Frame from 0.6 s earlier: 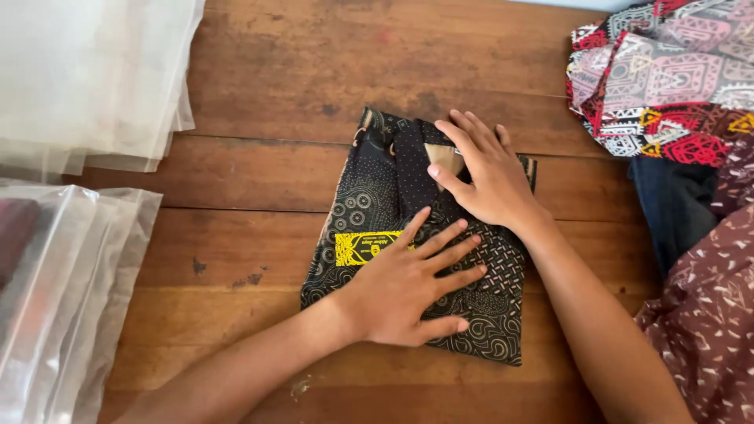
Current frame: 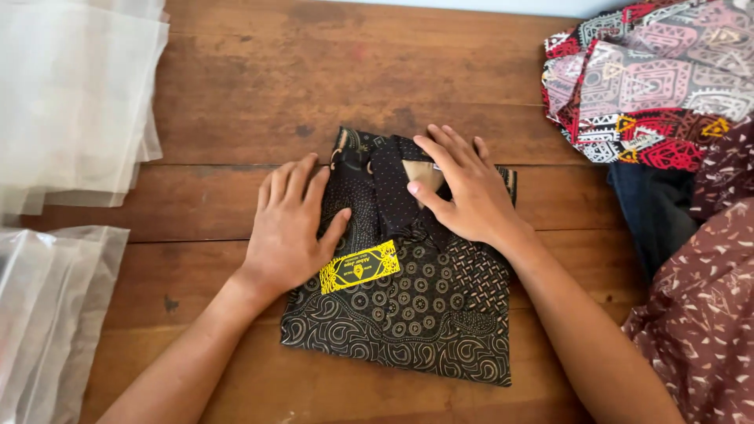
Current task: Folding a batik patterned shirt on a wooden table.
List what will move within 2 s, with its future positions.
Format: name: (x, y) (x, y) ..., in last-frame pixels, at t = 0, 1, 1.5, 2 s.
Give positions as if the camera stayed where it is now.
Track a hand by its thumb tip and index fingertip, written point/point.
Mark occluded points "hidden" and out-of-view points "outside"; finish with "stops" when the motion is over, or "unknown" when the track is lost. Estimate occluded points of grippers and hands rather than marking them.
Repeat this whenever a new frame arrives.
left hand: (348, 212)/(327, 169) (360, 142)/(347, 118) (356, 151)/(340, 140) (350, 164)/(343, 159)
right hand: (413, 188)/(415, 139) (470, 154)/(481, 155) (450, 179)/(469, 163) (479, 182)/(475, 142)

